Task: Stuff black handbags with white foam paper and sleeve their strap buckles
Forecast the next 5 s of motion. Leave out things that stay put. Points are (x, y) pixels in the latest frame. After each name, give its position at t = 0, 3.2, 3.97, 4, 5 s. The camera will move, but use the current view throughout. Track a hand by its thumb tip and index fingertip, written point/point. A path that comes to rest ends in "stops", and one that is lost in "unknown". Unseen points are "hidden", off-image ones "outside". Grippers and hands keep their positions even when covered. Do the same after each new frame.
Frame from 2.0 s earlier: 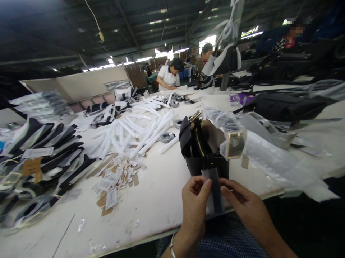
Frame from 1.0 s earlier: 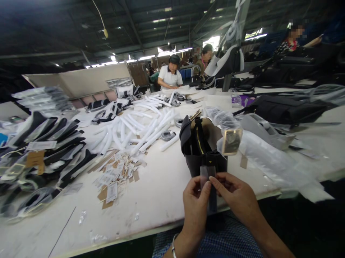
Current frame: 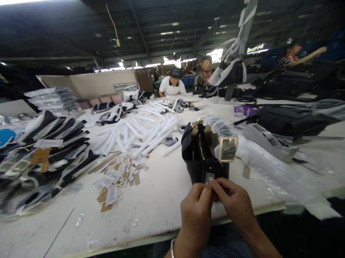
black handbag: (204, 155) (206, 160) (204, 159) (204, 159) (208, 162)
translucent strap sleeve: (210, 182) (211, 190) (209, 193) (209, 193) (215, 195)
left hand: (209, 192)/(214, 191) (213, 199)/(209, 205) (213, 200)/(214, 197) (212, 200)/(214, 197) (214, 196)/(216, 208)
right hand: (210, 182)/(212, 194) (301, 153)/(302, 158) (213, 190)/(217, 200) (212, 188)/(216, 198) (216, 192)/(212, 195)

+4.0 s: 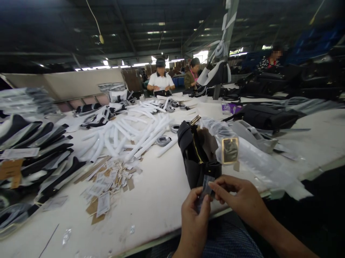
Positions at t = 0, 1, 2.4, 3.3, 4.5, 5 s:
black handbag: (198, 156) (202, 159) (200, 158) (195, 164) (188, 175) (187, 180)
translucent strap sleeve: (206, 189) (211, 191) (212, 191) hidden (142, 190) (142, 190)
left hand: (209, 195)/(211, 192) (210, 191)/(212, 202) (211, 195)/(215, 206) (179, 179)/(178, 160) (189, 223)/(190, 175) (182, 209)/(192, 198)
right hand: (208, 184)/(212, 193) (212, 187)/(208, 190) (212, 185)/(205, 187) (200, 203)/(202, 176) (213, 190)/(197, 169) (213, 196)/(196, 185)

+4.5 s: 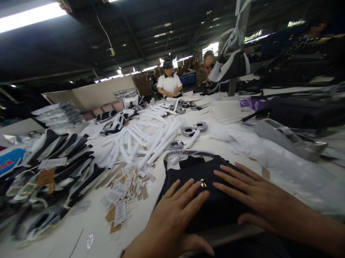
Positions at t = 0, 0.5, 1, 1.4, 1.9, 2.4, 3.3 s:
black handbag: (205, 192) (204, 193) (198, 190) (192, 190) (202, 188) (202, 187) (204, 185)
left hand: (209, 256)/(207, 194) (200, 229)/(211, 217) (203, 224)/(211, 215) (191, 221)/(198, 211) (168, 149)/(168, 151) (166, 147)/(172, 152) (185, 149)/(185, 148)
right hand: (238, 211)/(216, 185) (238, 216)/(215, 201) (203, 179)/(197, 176) (177, 171)/(175, 173) (196, 152)/(200, 144) (202, 146)/(205, 141) (206, 145)/(209, 134)

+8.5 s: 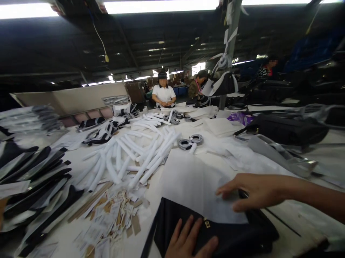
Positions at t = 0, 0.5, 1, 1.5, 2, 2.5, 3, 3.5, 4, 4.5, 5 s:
black handbag: (213, 226) (210, 219) (202, 210) (202, 211) (201, 211) (207, 221) (207, 223) (207, 220) (203, 213) stops
white foam paper sheet: (197, 186) (191, 189) (195, 225) (196, 223) (199, 220) (202, 191) (204, 198) (203, 206) (200, 220) (204, 211) (204, 215)
left hand: (196, 238)/(215, 238) outside/(216, 240) outside/(208, 245) outside/(212, 249) outside/(214, 240) (208, 220)/(214, 218) (210, 220)/(216, 227) (207, 240)/(204, 216) outside/(209, 246) (226, 257)/(225, 238) (212, 242)/(212, 217)
right hand: (230, 202)/(216, 195) (219, 204)/(204, 202) (221, 247)/(225, 232) (224, 232)/(204, 216) outside/(206, 214) (223, 209)/(226, 216) (227, 213)/(223, 216) (231, 230)/(213, 201) outside/(208, 225) outside/(209, 223) (229, 233)/(211, 213)

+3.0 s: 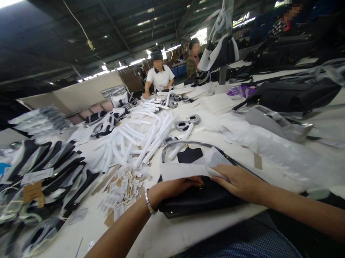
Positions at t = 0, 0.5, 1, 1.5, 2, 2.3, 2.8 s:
black handbag: (202, 188) (201, 185) (198, 181) (196, 179) stops
white foam paper sheet: (194, 168) (192, 174) (192, 185) (194, 177) (196, 181) (194, 179) (197, 181)
left hand: (198, 184)/(204, 188) (194, 197)/(194, 181) (191, 218)/(198, 202) (205, 206)/(208, 194) (201, 199)/(202, 182) (200, 200)/(200, 181) (203, 203)/(199, 189)
right hand: (212, 177)/(211, 180) (216, 189)/(202, 169) (215, 210)/(197, 187) (217, 209)/(198, 186) (214, 191)/(201, 179) (207, 187)/(201, 185) (209, 189)/(200, 186)

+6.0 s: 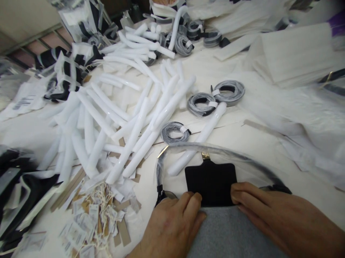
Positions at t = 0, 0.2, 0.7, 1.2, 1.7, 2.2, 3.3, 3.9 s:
black handbag: (221, 222) (222, 224) (227, 252) outside outside outside outside outside
white foam paper sheet: (221, 233) (222, 234) (227, 252) outside outside outside outside outside
left hand: (203, 211)/(202, 202) (202, 211)/(199, 210) outside/(234, 244) outside outside outside outside outside
right hand: (256, 204)/(231, 198) (256, 206)/(235, 207) outside/(240, 215) (237, 216)/(224, 185) (237, 247)/(214, 208) outside outside outside

